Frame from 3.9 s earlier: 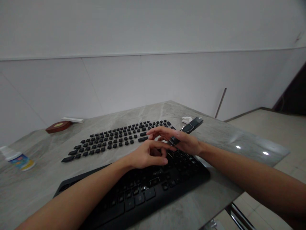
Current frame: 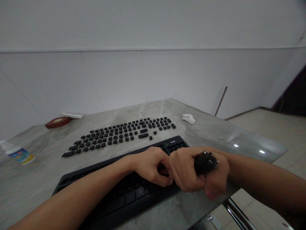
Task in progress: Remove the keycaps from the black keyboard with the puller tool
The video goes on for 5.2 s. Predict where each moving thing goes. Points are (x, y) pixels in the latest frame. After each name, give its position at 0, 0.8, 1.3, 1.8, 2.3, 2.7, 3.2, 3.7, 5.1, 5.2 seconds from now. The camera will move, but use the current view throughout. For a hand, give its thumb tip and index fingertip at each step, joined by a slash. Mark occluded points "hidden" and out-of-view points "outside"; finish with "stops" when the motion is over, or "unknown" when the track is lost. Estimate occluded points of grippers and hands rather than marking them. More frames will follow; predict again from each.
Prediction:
black keycap puller tool: (203, 164) (207, 174) (197, 156) (190, 158) (179, 135) (178, 131) (182, 134) (189, 142) (183, 141) (182, 141)
right hand: (226, 220)/(208, 174) (239, 229)/(209, 177) (217, 203)/(202, 165) (187, 201)/(196, 172) (169, 150)/(180, 149) (170, 143)/(180, 144) (172, 149)/(183, 149) (175, 157)/(188, 160) (169, 153)/(182, 160) (169, 152)/(182, 160)

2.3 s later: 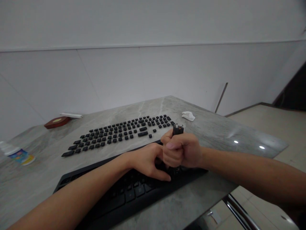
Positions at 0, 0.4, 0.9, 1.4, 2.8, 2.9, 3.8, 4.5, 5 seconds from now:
black keycap puller tool: (178, 133) (177, 129) (182, 132) (188, 140) (182, 139) (182, 139) (184, 128) (162, 131) (163, 133)
small black keycap: hidden hidden hidden hidden hidden hidden (171, 167) (153, 128) (155, 129)
left hand: (170, 184)/(172, 172) (175, 183)/(175, 175) (175, 182)/(174, 176) (175, 183)/(174, 180) (174, 182)/(161, 180) (174, 181)/(161, 179) (172, 175)/(173, 176) (151, 129)/(151, 129) (152, 132)/(153, 131)
right hand: (168, 148)/(179, 147) (169, 141)/(179, 142) (171, 147)/(182, 146) (174, 155)/(188, 158) (169, 151)/(182, 158) (168, 150)/(182, 158) (171, 135)/(184, 142) (159, 134)/(155, 132) (159, 134)/(158, 134)

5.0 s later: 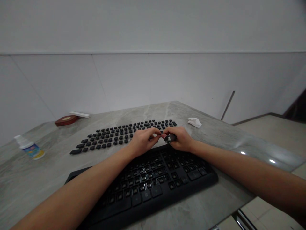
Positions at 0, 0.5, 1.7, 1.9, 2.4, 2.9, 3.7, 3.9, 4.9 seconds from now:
black keycap puller tool: (170, 138) (169, 139) (167, 128) (166, 132) (166, 130) (163, 135) stops
small black keycap: (162, 134) (161, 130) (165, 138) (166, 139) (165, 139) (164, 140) (162, 140) (161, 141) hidden
left hand: (160, 136)/(160, 135) (159, 136)/(161, 132) (155, 135)/(157, 132) (152, 135)/(155, 135) (153, 139)/(156, 140) (154, 139)/(154, 141) (155, 141)/(156, 141) stops
right hand: (166, 138)/(165, 138) (166, 137)/(162, 132) (164, 134)/(165, 136) (166, 138)/(168, 141) (165, 135)/(166, 138) (165, 140)/(166, 142) stops

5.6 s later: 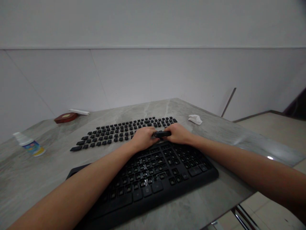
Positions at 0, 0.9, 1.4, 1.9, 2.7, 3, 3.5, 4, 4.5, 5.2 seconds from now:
black keycap puller tool: (163, 134) (163, 135) (166, 134) (167, 135) (166, 131) (165, 130) (164, 130) (164, 130) (186, 119) (187, 141)
left hand: (157, 139)/(156, 138) (158, 139)/(155, 141) (158, 139)/(157, 141) (156, 139)/(157, 139) (156, 138)/(158, 139) (156, 138)/(157, 138) (156, 137)/(158, 138) (156, 137)/(158, 138) (157, 138)/(159, 139) (161, 147)/(165, 151)
right hand: (165, 137)/(166, 139) (164, 138)/(168, 141) (168, 136)/(170, 138) (169, 136)/(168, 138) (164, 135)/(167, 136) (164, 134)/(167, 135) (164, 134)/(166, 135) (164, 134)/(166, 135) (174, 128)/(184, 131) (180, 134)/(178, 166)

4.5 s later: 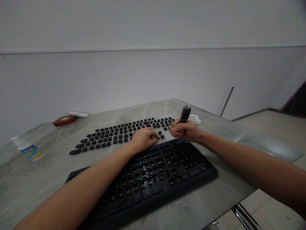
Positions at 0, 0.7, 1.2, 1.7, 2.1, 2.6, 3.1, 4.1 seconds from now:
black keycap puller tool: (184, 119) (185, 141) (188, 143) (190, 146) (193, 149) (199, 152) (198, 150) (194, 147)
left hand: (156, 139)/(158, 140) (160, 148)/(164, 151) (186, 179)/(184, 180) (182, 177)/(179, 178) (181, 180)/(179, 180) (180, 183)/(178, 186) (184, 183)/(177, 182) (180, 178)/(181, 179)
right hand: (172, 129)/(182, 131) (178, 135)/(177, 167) (188, 165)/(187, 169) (188, 169)/(183, 172) (197, 176)/(187, 178) (220, 191)/(210, 192) (220, 188)/(212, 186) (202, 183)/(202, 189)

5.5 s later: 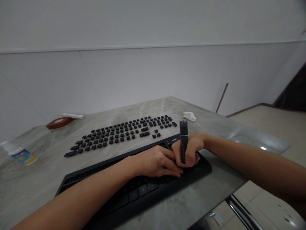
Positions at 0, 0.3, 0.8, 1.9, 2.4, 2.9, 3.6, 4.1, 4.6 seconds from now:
black keycap puller tool: (184, 142) (182, 134) (184, 121) (181, 120) (180, 121) (173, 119) (165, 124) (162, 126) (160, 126)
small black keycap: hidden hidden (172, 147) (169, 142) (167, 141) (160, 134) (159, 134) hidden hidden
left hand: (180, 178)/(181, 178) (180, 171)/(183, 169) (172, 149)/(172, 150) (165, 144)/(165, 146) (162, 146)/(165, 143) (158, 136)/(159, 132) (159, 136)/(159, 130) (153, 134)/(154, 134) (152, 135)/(153, 135)
right hand: (192, 170)/(195, 162) (188, 158)/(193, 151) (174, 128)/(178, 143) (167, 125)/(164, 132) (165, 128)/(163, 132) (164, 127)/(168, 131) (162, 133)/(170, 135) (165, 134)/(170, 134) (164, 133)/(167, 134)

